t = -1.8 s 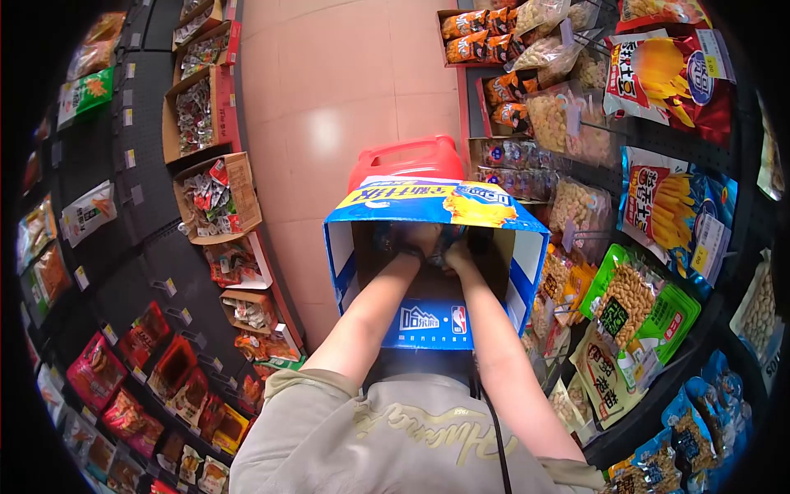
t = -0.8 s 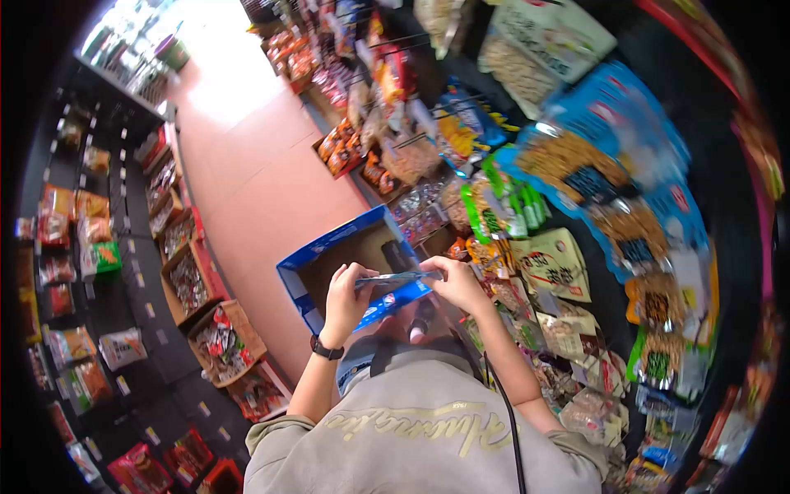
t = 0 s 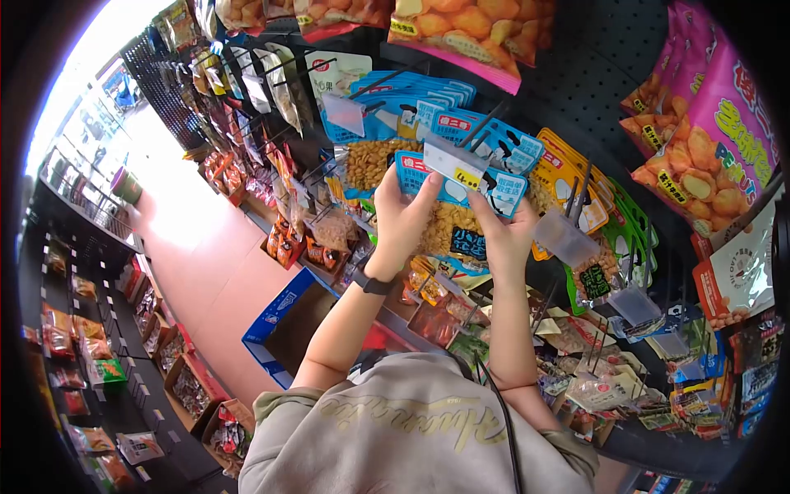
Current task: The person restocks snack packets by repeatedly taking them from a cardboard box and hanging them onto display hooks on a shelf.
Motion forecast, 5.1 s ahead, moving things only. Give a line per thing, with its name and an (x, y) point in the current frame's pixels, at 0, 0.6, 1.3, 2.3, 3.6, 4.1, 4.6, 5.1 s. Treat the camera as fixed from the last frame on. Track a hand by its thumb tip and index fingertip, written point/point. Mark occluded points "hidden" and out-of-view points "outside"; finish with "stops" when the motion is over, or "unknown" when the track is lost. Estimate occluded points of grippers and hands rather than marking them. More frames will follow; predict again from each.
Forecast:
blue cardboard box: (296, 327) (296, 327) (296, 327) (296, 327) (292, 329) (288, 328) (291, 324) (268, 309)
blue peanut packet: (454, 212) (453, 203) (457, 201) (466, 197) (482, 173) stops
left hand: (435, 174)/(429, 168) (438, 158)/(421, 136) (448, 158)/(432, 138) (467, 144)/(452, 128) (273, 383)/(260, 378) (246, 361)/(243, 361) (248, 358)/(239, 343) (232, 347)/(224, 336)
right hand: (474, 193)/(479, 183) (468, 175)/(467, 159) (468, 172)/(464, 152) (486, 154)/(485, 150) (344, 323)/(350, 306) (331, 321)/(341, 320) (335, 315)/(346, 314) (306, 294)/(314, 293)

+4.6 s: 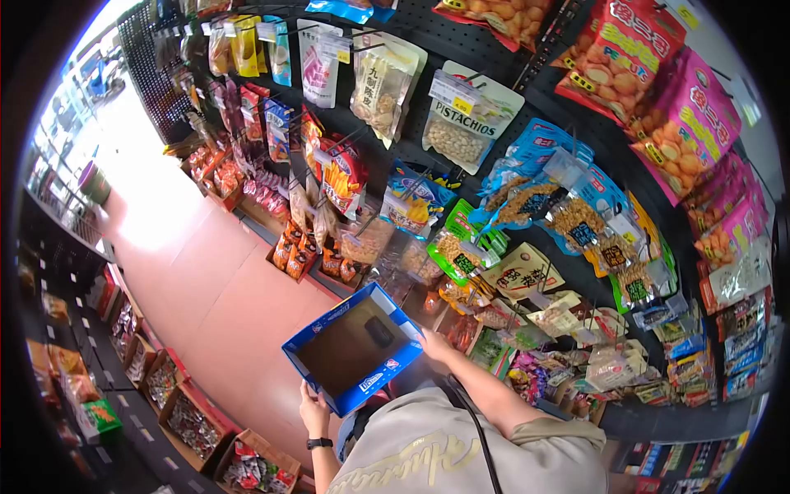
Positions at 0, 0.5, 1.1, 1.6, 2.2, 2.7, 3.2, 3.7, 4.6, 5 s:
blue cardboard box: (353, 348) (321, 336) (319, 330) stops
blue peanut packet: (528, 191) (528, 191) (528, 191) (530, 195) (532, 200) (504, 233) (372, 289) (335, 307) (346, 305) (339, 302)
left hand: (318, 395)/(303, 380) (293, 385)/(278, 373) (288, 378)/(265, 371) (463, 244)/(462, 222) (502, 197)/(500, 195) (475, 213)/(474, 207) (339, 274)/(336, 268) (343, 329)/(333, 304) (360, 321)/(358, 301) (333, 289)/(334, 280)
right hand: (417, 335)/(422, 333) (383, 317)/(387, 314) (418, 298)/(420, 297) (545, 219)/(559, 205) (557, 215)/(556, 215) (535, 259)/(532, 246) (409, 272)/(403, 263) (342, 300)/(345, 303) (371, 290)/(374, 289) (429, 271)/(429, 270)

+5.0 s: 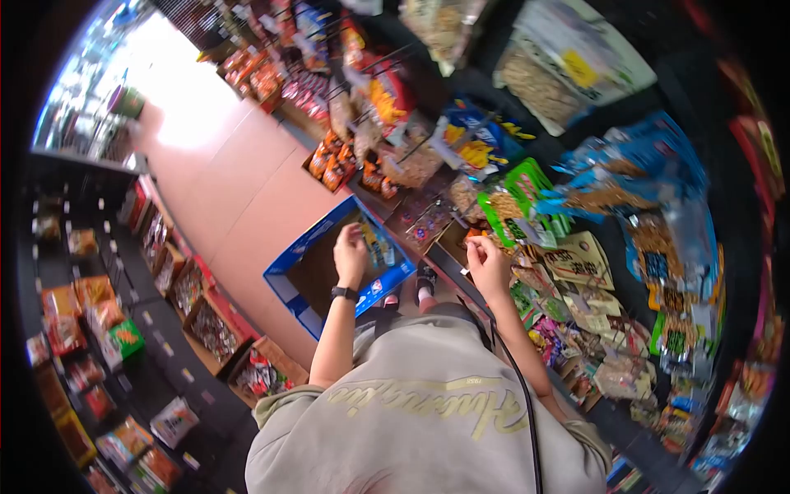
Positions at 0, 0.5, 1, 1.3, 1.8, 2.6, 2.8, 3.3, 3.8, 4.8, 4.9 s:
blue peanut packet: (605, 191) (615, 194) (606, 220) (582, 240) (463, 247) (360, 256) (357, 240) (360, 235) (384, 255) stops
blue peanut packet: hidden hidden (629, 178) (629, 178) (629, 178) (629, 178) (629, 178) (629, 178) (629, 178) (614, 219) (616, 228)
left hand: (357, 236)/(359, 225) (573, 205)/(576, 182) (568, 216)/(569, 210) (545, 241)/(548, 242) (405, 236)/(409, 233) (359, 273)/(350, 255) (369, 260)/(365, 251) (380, 255)/(376, 250) (361, 206)/(348, 191) (582, 220)/(578, 207) (582, 233)/(580, 223)
right hand: (470, 243)/(471, 241) (629, 225)/(644, 218) (637, 259)/(630, 257) (618, 282)/(613, 280) (520, 271)/(519, 255) (367, 247)/(374, 246) (366, 247)/(370, 245) (367, 254)/(376, 250) (449, 230)/(448, 233) (643, 261)/(639, 260) (645, 269)/(642, 267)

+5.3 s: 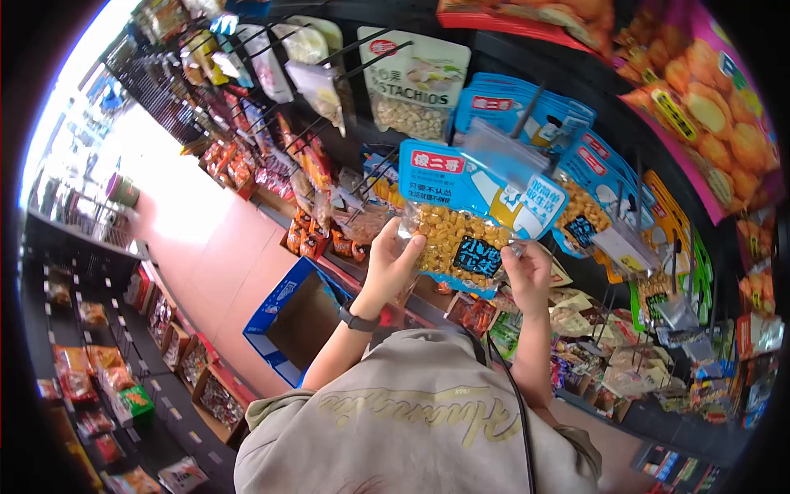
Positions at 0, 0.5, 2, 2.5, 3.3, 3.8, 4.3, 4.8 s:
blue peanut packet: (469, 220) (343, 285) (326, 298) stops
blue peanut packet: (518, 123) (518, 123) (518, 123) (518, 123) (518, 123) (518, 123) (518, 123) (514, 150)
left hand: (423, 236)/(422, 223) (298, 293)/(287, 283) (318, 314)/(319, 306) (327, 314)/(325, 300) (424, 270)/(426, 262) (426, 256)/(426, 250) (428, 203)/(428, 186) (466, 162)/(459, 160)
right hand: (504, 254)/(502, 251) (374, 276)/(362, 254) (326, 306)/(336, 306) (378, 319)/(386, 315) (438, 351)/(438, 342) (437, 335)/(437, 328) (468, 270)/(461, 269) (520, 199)/(553, 178)

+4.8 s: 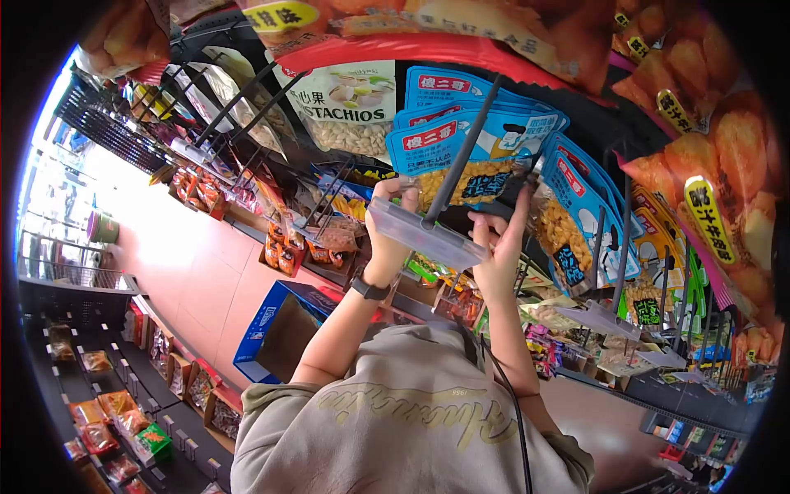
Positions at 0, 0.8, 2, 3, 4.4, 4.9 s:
blue peanut packet: (469, 163) (438, 228) (257, 341) (301, 327) hidden hidden
blue peanut packet: hidden (481, 139) (481, 139) (481, 139) (477, 145) (448, 219)
left hand: (413, 189)/(406, 184) (356, 237)/(361, 234) (225, 351)/(222, 345) (303, 346)/(301, 329) (409, 188)/(412, 179) (369, 226)/(375, 230)
right hand: (481, 220)/(519, 189) (480, 280)/(479, 268) (269, 338)/(272, 333) (304, 344)/(314, 351) (489, 209)/(526, 179) (491, 271)/(488, 265)

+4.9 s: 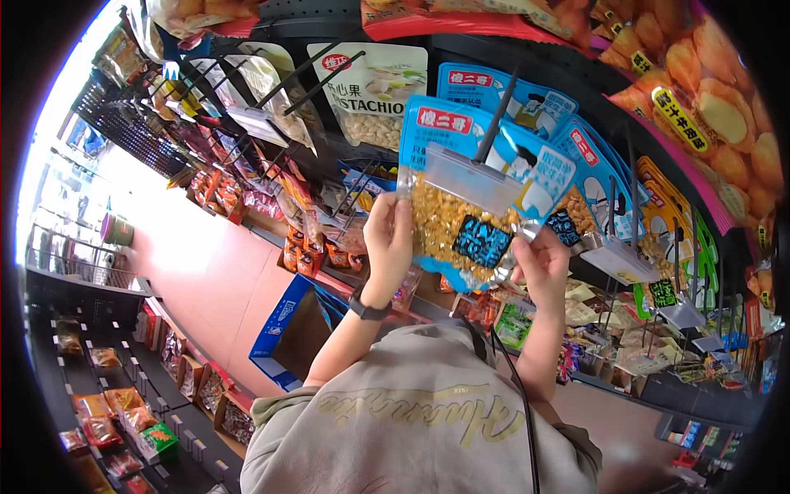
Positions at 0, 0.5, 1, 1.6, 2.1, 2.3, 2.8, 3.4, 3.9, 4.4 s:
blue peanut packet: (475, 198) (449, 220) (383, 255) (270, 351) (316, 326) (317, 327) (321, 324) hidden hidden hidden
blue peanut packet: (506, 99) (506, 99) (506, 99) (506, 99) (506, 99) (506, 99) (506, 99) (506, 99) (503, 131) (478, 144)
left hand: (404, 201)/(409, 206) (371, 221)/(371, 225) (318, 267)/(320, 265) (255, 355)/(238, 347) (329, 358)/(323, 341) (332, 352)/(330, 341) (326, 343)/(327, 334) (353, 227)/(356, 216) (448, 146)/(447, 141) (415, 156)/(417, 162)
right hand: (517, 241)/(514, 237) (484, 272)/(488, 256) (426, 283)/(430, 273) (280, 358)/(288, 355) (317, 342)/(326, 344) (320, 347)/(328, 349) (332, 326)/(334, 319) (490, 194)/(511, 177) (504, 174)/(537, 159) (505, 192)/(503, 181)

